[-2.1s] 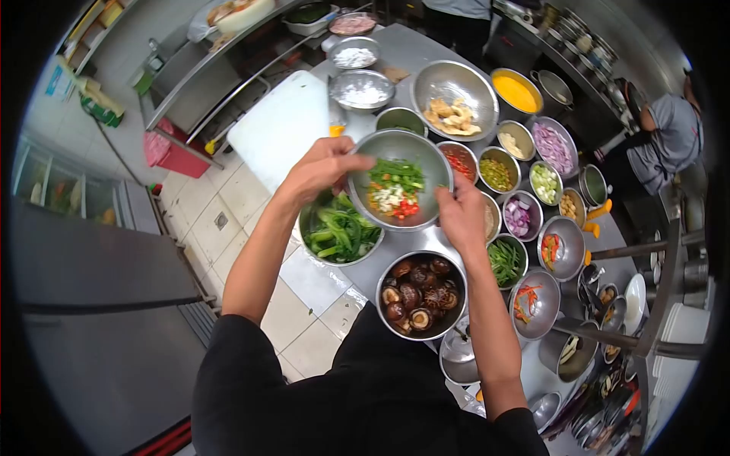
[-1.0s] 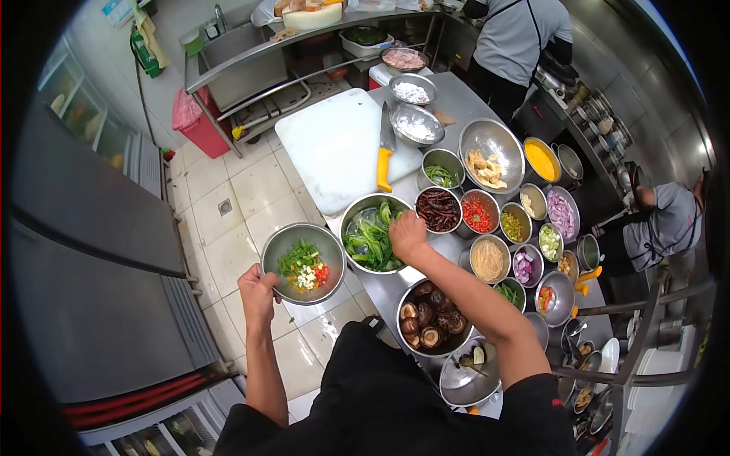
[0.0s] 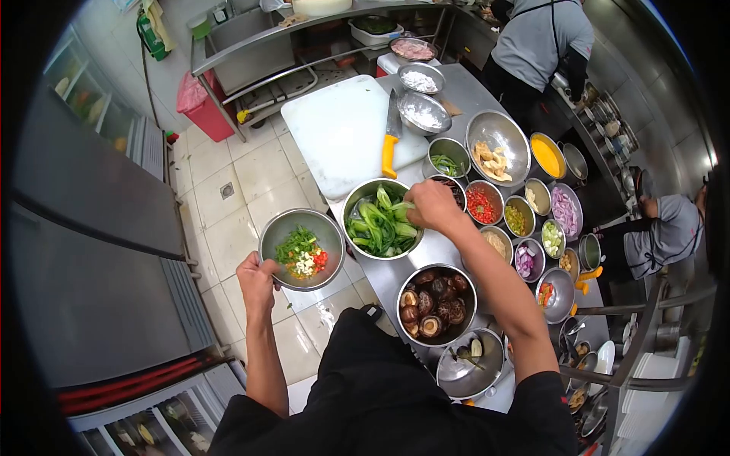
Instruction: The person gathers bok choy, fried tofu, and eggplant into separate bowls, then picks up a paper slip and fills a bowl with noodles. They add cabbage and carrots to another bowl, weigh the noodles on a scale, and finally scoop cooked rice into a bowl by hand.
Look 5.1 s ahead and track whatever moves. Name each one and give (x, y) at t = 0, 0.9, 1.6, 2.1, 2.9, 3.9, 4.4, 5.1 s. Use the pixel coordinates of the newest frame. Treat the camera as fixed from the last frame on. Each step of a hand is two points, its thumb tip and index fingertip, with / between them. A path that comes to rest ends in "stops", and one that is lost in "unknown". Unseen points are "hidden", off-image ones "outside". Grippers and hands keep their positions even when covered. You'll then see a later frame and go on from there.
steel bowl of chopped vegetables: (301, 249) (366, 213) (372, 221) (347, 229) (358, 188) (505, 434) (506, 414) (509, 419)
piece of bok choy: (394, 209) (419, 160) (386, 224) (357, 236) (361, 198) (500, 438) (502, 419) (507, 422)
large steel colander bowl: (497, 148) (497, 148) (497, 148) (495, 149) (537, 177) outside outside outside
fried tofu pieces: (492, 161) (492, 161) (492, 161) (487, 162) (513, 177) outside outside outside
left hand: (274, 260)/(269, 266) (334, 210)/(330, 216) (342, 232)/(347, 223) (318, 240)/(322, 226) (335, 196)/(340, 185) (498, 436)/(507, 430) (493, 417)/(503, 408) (497, 423)/(503, 421)
right hand: (415, 209)/(412, 200) (444, 153)/(444, 140) (407, 214)/(410, 207) (518, 178)/(525, 180) (552, 221)/(545, 226) outside outside outside

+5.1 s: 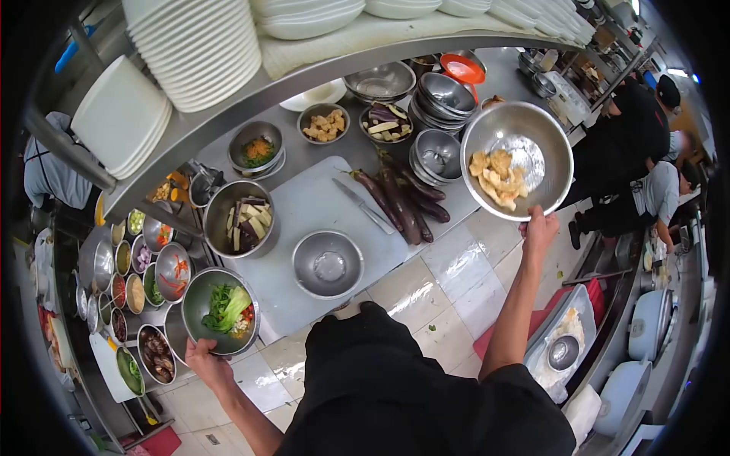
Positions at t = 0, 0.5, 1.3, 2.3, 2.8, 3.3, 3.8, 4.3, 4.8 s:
steel bowl of chopped vegetables: (220, 311) (247, 322) (155, 398) (117, 361) (283, 278) (306, 282) (222, 164) (243, 227) (243, 304)
piece of bok choy: (232, 309) (261, 317) (155, 394) (119, 358) (295, 285) (314, 271) (240, 170) (263, 230) (252, 306)
large steel colander bowl: (517, 161) (471, 115) (209, 269) hidden hidden hidden hidden hidden hidden
fried tofu pieces: (498, 178) (437, 157) stops
left hand: (208, 338)/(203, 333) (232, 354)/(224, 344) (173, 417)/(170, 416) (132, 382)/(128, 371) unknown
right hand: (535, 203)/(532, 206) (495, 148)/(500, 153) (274, 271)/(274, 263) (125, 342)/(136, 333) (331, 274)/(338, 290) (359, 238)/(367, 242) (270, 92)/(294, 108) (285, 185)/(301, 195) (268, 278)/(266, 263)

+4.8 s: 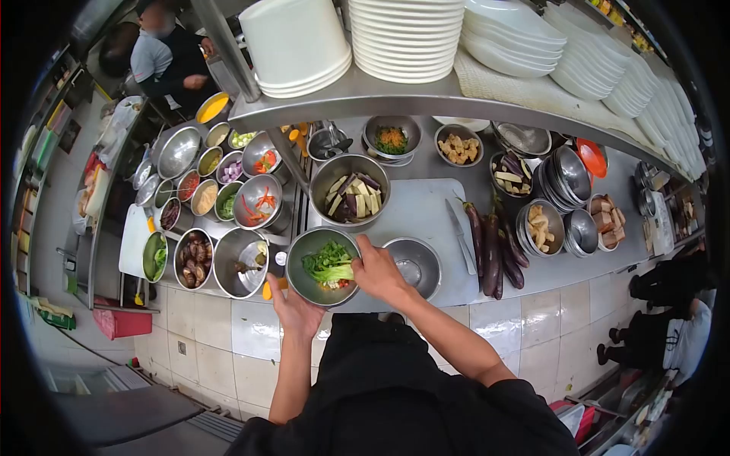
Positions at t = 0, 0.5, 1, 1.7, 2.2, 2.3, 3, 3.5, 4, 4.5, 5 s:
steel bowl of chopped vegetables: (324, 267) (322, 257) (333, 221) (346, 198) stops
piece of bok choy: (332, 274) (331, 261) (340, 226) (358, 203) stops
steel pot of eggplant strips: (350, 192) (354, 194) (414, 176) (615, 284) (605, 261) (607, 255) stops
steel knife: (460, 236) (460, 236) (460, 236) (460, 236) (460, 236) (460, 236) (458, 231) (464, 229) (471, 222) (471, 240) hidden
left hand: (293, 274)/(313, 258) (304, 270)/(308, 261) (317, 237)/(320, 233) (427, 233)/(422, 221) (546, 281)/(540, 282) (534, 276)/(525, 275) (473, 253)/(461, 249) (470, 248)/(462, 243) (477, 245)/(469, 225) (475, 268)/(468, 248) (489, 239)/(483, 224)
right hand: (356, 256)/(359, 242) (386, 190)/(395, 201) (458, 186)/(462, 196) (618, 306)/(612, 315) (611, 277)/(605, 286) (612, 271)/(606, 281) (608, 285)/(602, 285) (582, 289)/(581, 286) (575, 296)/(574, 293) (571, 299)/(570, 296) (582, 305)/(578, 307)

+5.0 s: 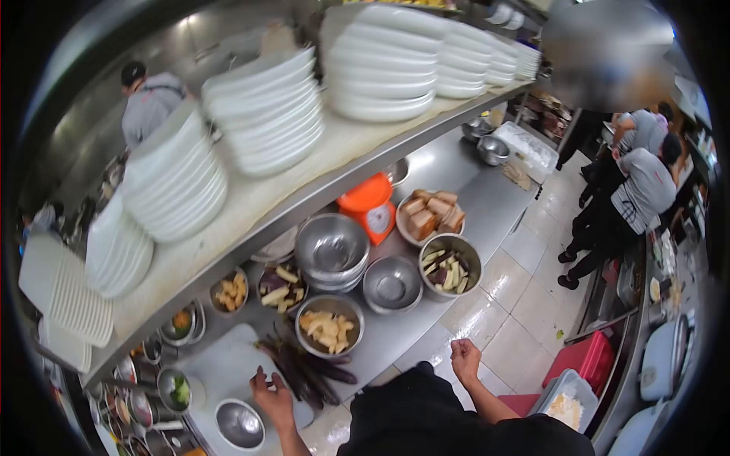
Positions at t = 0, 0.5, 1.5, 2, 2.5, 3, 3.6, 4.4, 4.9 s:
printed paper slip: hidden (542, 36) (542, 36) (542, 36) (539, 38) (521, 29) (521, 29) (519, 24) (519, 24)
printed paper slip: hidden (543, 36) (543, 36) (543, 36) (543, 36) (543, 36) (543, 36) (543, 36) (527, 35)
left hand: (273, 374)/(260, 365) (457, 268)/(452, 258) (492, 214)/(488, 212) (519, 191)/(517, 190) (525, 180)/(522, 179) (527, 198)/(524, 196) (526, 208)/(522, 208) (549, 198)/(543, 197) (548, 237)/(542, 240)
right hand: (455, 339)/(454, 342) (501, 326)/(505, 324) (536, 210)/(538, 209) (550, 51)/(550, 51) (538, 34)/(533, 35) (521, 25)/(514, 28) (532, 30)/(527, 41) (565, 111)/(564, 107) (535, 31)/(528, 31)

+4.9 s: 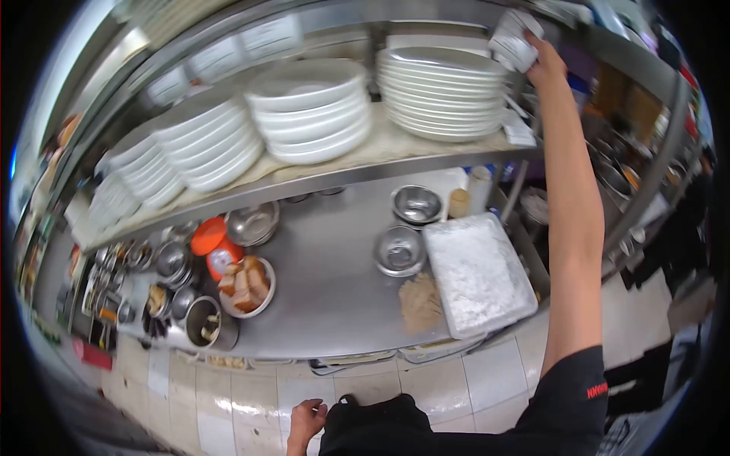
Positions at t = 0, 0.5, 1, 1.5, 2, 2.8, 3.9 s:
printed paper slip: (514, 40) (340, 32) (347, 27) hidden hidden hidden hidden
small steel bowl: (416, 204) (416, 204) (416, 204) (416, 204) (417, 201) (374, 285) (423, 402)
white plastic noodle basket: hidden (440, 351) (440, 351) (440, 351) (440, 351) (452, 350) (423, 353)
left hand: (325, 403)/(321, 399) (321, 396)/(319, 390) (297, 395)/(295, 389) (336, 360)/(336, 357) (404, 202)/(391, 207) (336, 291)/(326, 274) (407, 407)/(408, 393)
right hand: (525, 25)/(522, 32) (337, 12)/(349, 15) (345, 8)/(372, 14) (442, 254)/(444, 261) (432, 373)/(442, 366) (434, 371)/(439, 365) (450, 335)/(459, 326)

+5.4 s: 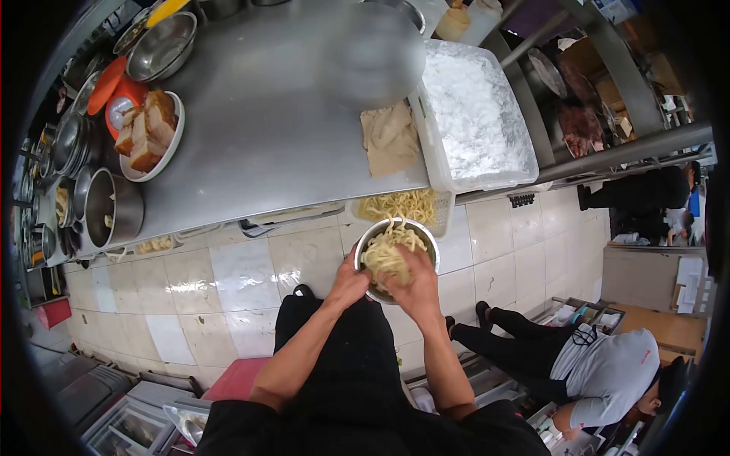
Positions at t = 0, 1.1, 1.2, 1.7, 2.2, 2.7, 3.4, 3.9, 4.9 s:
small steel bowl: (396, 260) (396, 263) (399, 264) (412, 259) (327, 243) (100, 182) (93, 93) (97, 94) (88, 98)
bunch of thick noodles: (390, 253) (392, 264) (396, 264) (405, 256) (328, 232) (115, 178) (96, 94) (97, 95) (87, 100)
small clump of thick noodles: hidden (449, 214) (463, 214) (425, 232) hidden hidden hidden hidden hidden
left hand: (371, 272)/(370, 241) (368, 274)/(369, 250) (374, 272)/(374, 250) (381, 268)/(381, 239) (298, 248)/(294, 224) (95, 206)/(102, 190) (85, 110)/(91, 106) (80, 113)/(97, 111) (80, 119)/(88, 115)
right hand: (396, 267)/(404, 244) (457, 204)/(458, 198) (470, 206)/(472, 199) (422, 257)/(420, 238) (394, 183)/(379, 191) (63, 104)/(64, 125) (171, 161)/(172, 157) (204, 159)/(200, 157) (377, 29)/(379, 13)

